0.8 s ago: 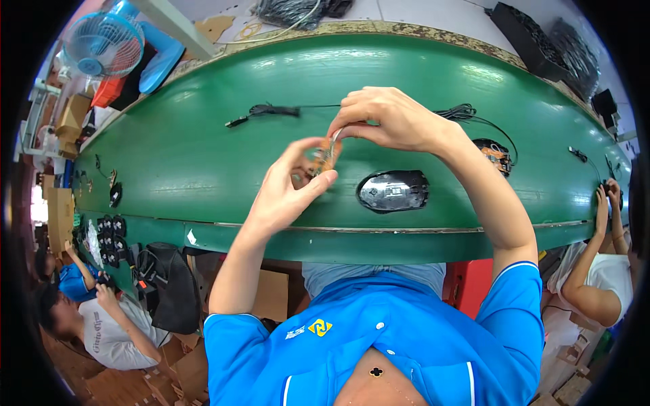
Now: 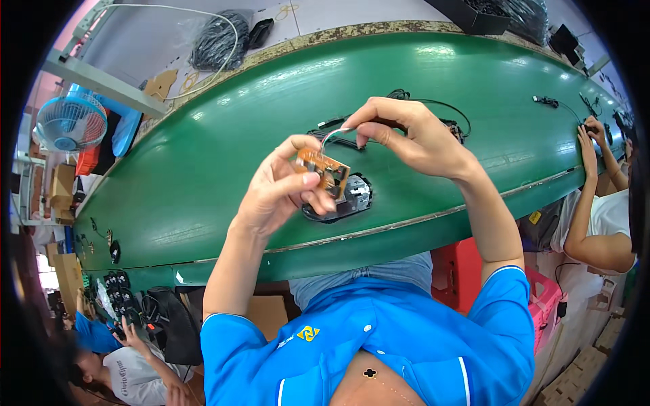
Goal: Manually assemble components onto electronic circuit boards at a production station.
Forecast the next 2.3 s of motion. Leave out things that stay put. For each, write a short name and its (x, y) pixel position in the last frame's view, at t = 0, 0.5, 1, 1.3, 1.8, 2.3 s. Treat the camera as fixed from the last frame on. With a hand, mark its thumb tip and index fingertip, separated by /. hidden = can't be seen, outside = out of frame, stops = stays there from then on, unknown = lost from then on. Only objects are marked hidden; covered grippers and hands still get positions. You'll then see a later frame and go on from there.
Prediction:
orange circuit board with attached black USB cable: (324, 172) (346, 200) (345, 200) (351, 203) (354, 194) (358, 193)
left hand: (313, 172)/(314, 153) (346, 197)/(341, 172) (345, 203)/(349, 195) (350, 206)/(354, 199) (359, 195)/(359, 189) (364, 189)/(363, 183)
right hand: (360, 142)/(341, 134) (356, 154)/(343, 148) (373, 182)/(365, 176) (388, 189)/(386, 187) (391, 190)/(392, 188) (395, 188)/(396, 185)

